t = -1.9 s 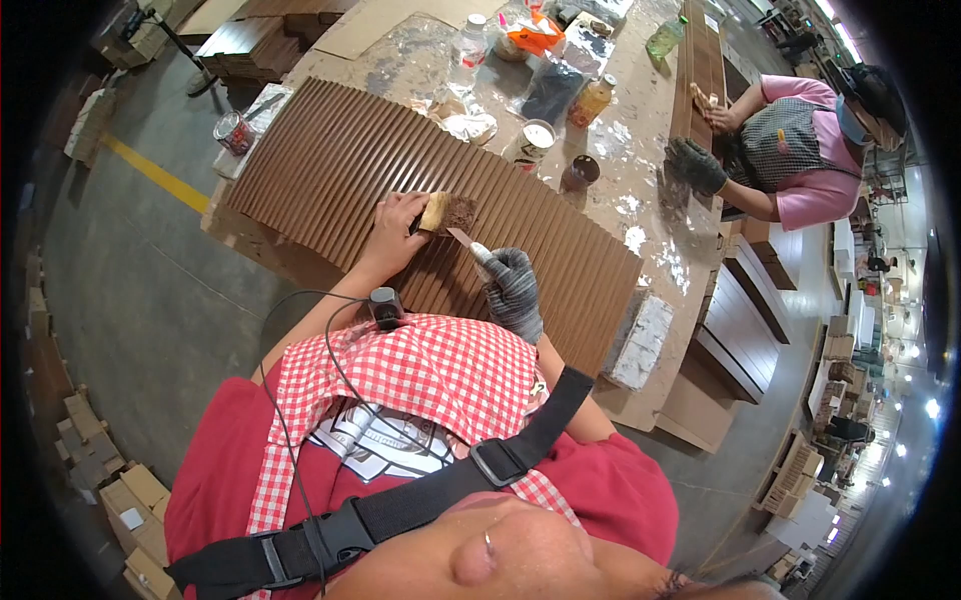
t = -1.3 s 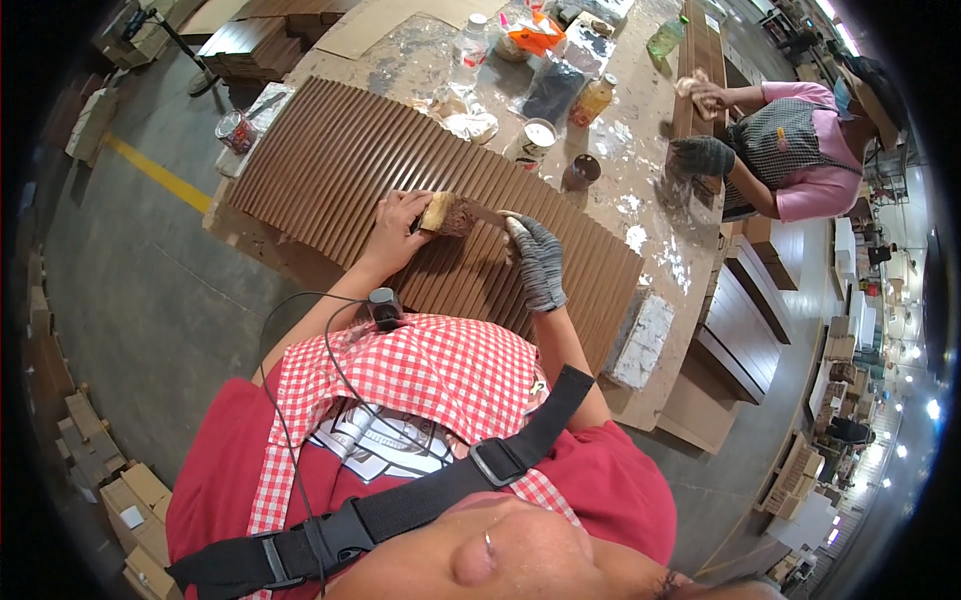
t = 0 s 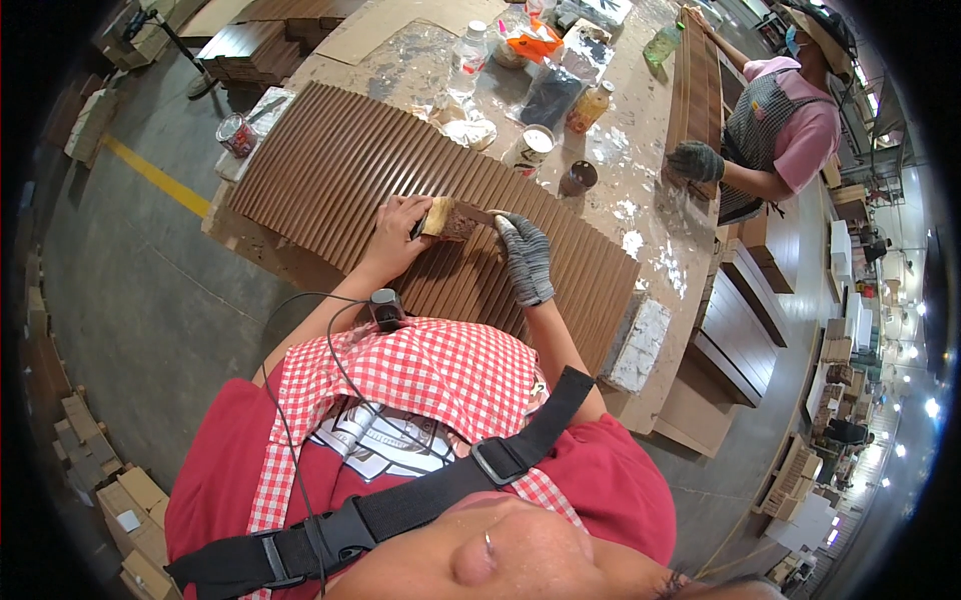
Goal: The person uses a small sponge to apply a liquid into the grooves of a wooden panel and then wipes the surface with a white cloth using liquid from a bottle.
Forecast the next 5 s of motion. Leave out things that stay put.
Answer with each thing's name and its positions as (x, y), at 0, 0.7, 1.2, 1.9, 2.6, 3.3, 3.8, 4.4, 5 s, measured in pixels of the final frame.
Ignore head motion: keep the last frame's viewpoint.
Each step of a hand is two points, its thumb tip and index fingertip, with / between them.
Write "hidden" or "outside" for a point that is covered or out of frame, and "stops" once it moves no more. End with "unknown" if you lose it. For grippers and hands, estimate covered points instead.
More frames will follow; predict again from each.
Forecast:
putty knife with white handle: (486, 217) (486, 219) (495, 213) (481, 244) (598, 178) (591, 176) (607, 188) (494, 206) (481, 221)
right hand: (500, 220)/(490, 215) (498, 222)/(489, 217) (511, 215)/(502, 209) (489, 264)/(485, 241) (604, 179)/(604, 175) (595, 174)/(597, 173) (619, 188)/(613, 186) (511, 212)/(502, 202) (490, 245)/(490, 227)

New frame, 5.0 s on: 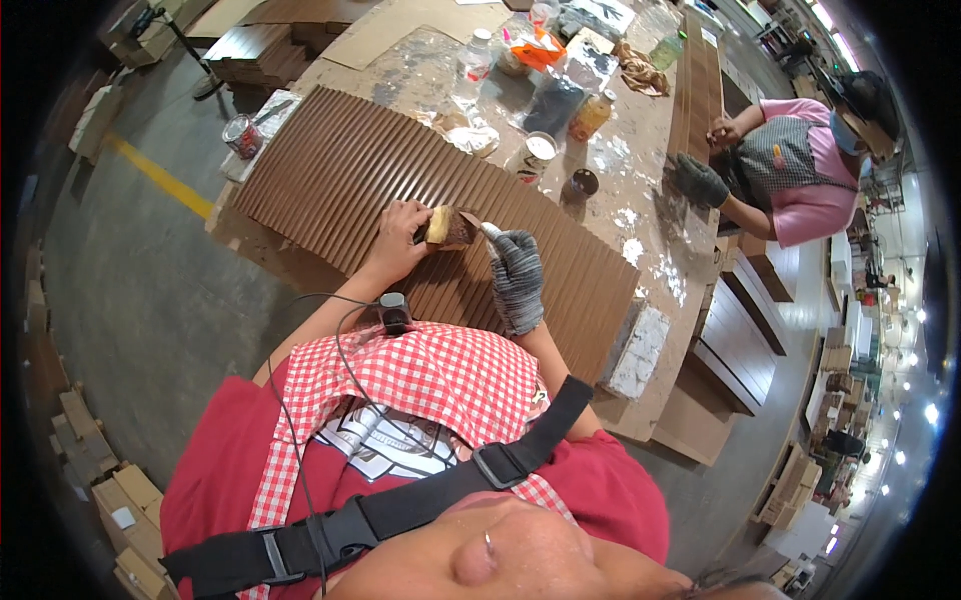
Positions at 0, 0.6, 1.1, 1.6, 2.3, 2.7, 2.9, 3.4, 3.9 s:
putty knife with white handle: (482, 226) (485, 242) (482, 236) (481, 230) (469, 244) (477, 231) (469, 228) (476, 240) (470, 230)
right hand: (490, 250)/(490, 233) (501, 245)/(489, 238) (498, 237)/(488, 230) (487, 245)/(487, 229) (470, 264)/(472, 251) (482, 251)/(486, 242) (474, 246)/(478, 238) (481, 257)/(483, 247) (474, 248)/(474, 238)

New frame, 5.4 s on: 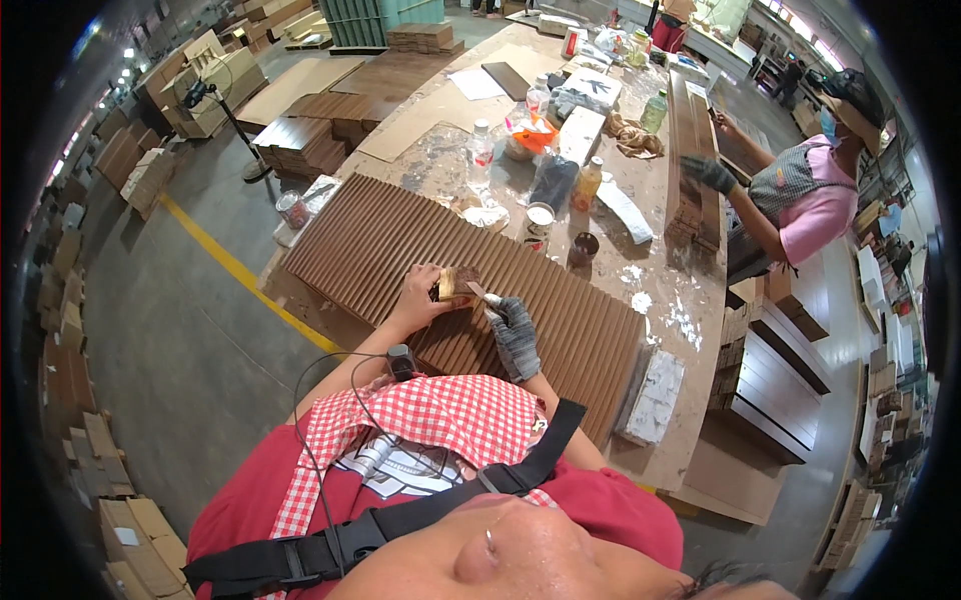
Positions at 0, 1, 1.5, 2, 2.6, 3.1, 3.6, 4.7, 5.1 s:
yellow sponge with brown stain: (456, 285) (451, 286) (448, 283) (450, 280) (459, 278) (465, 274) (467, 274) (471, 273) (474, 273)
putty knife with white handle: (485, 295) (480, 296) (477, 294) (480, 293) (488, 290) (495, 286) (497, 284) (502, 284) (505, 283)
left hand: (457, 301)/(446, 273) (454, 305)/(439, 276) (452, 301)/(437, 274) (456, 299)/(441, 272) (463, 296)/(449, 268) (467, 294)/(453, 267) (468, 292)/(456, 264) (479, 291)/(462, 265) (480, 291)/(464, 262)
right hand: (489, 310)/(490, 303) (483, 314)/(487, 305) (479, 309)/(481, 302) (483, 309)/(485, 298) (491, 304)/(493, 295) (497, 302)/(498, 291) (499, 300)/(502, 291) (505, 299)/(507, 290) (508, 299)/(508, 288)

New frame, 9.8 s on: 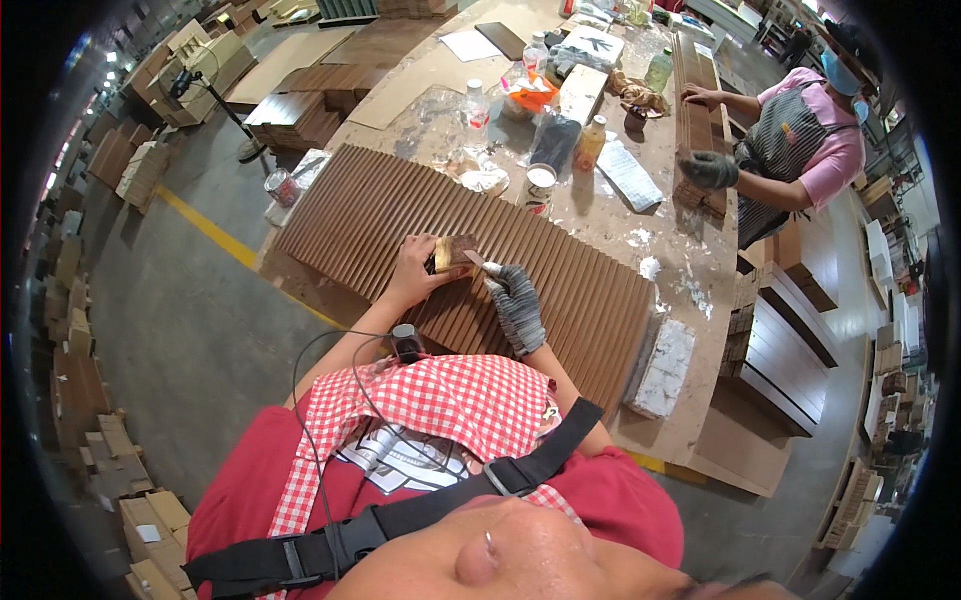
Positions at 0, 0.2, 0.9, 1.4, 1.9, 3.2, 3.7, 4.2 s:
yellow sponge with brown stain: (452, 253) (453, 255) (460, 260) (462, 258) (463, 259) (453, 260) (436, 251) (465, 231)
putty knife with white handle: (483, 264) (487, 265) (498, 258) (526, 256) (649, 227) (642, 227) hidden hidden
left hand: (459, 274)/(441, 246) (460, 274)/(444, 245) (456, 275)/(450, 248) (458, 275)/(451, 247) (460, 280)/(450, 248) (454, 281)/(441, 250) (448, 274)/(424, 228) (243, 276)/(236, 285)
right hand: (487, 280)/(490, 271) (493, 279)/(493, 271) (503, 276)/(507, 270) (537, 270)/(536, 258) (660, 225)/(656, 220) (644, 222)/(643, 217) (464, 248)/(444, 246) (479, 219)/(465, 221)

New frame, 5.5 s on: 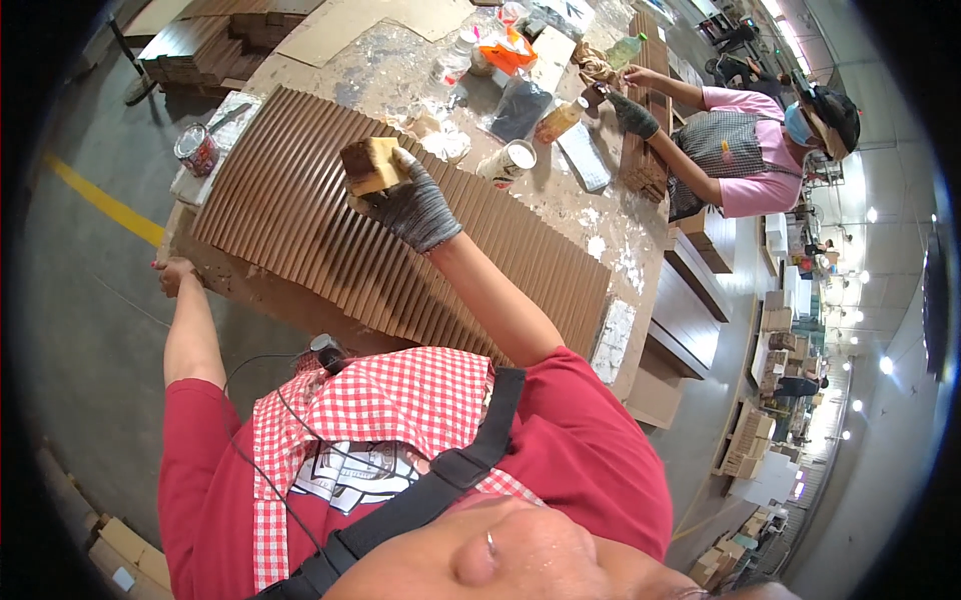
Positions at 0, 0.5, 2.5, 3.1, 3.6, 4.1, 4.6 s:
yellow sponge with brown stain: (374, 165) (368, 157) (311, 193) (298, 207) (319, 242) (334, 198) (329, 185)
left hand: (154, 265)/(169, 275) (162, 258)/(181, 263) (178, 240)/(199, 247) stops
right hand: (399, 153)/(370, 157) (375, 150)/(368, 146) (322, 203)/(318, 183) (311, 213)/(302, 198) (323, 243)/(312, 222) (328, 202)/(325, 190) (339, 183)/(333, 171)

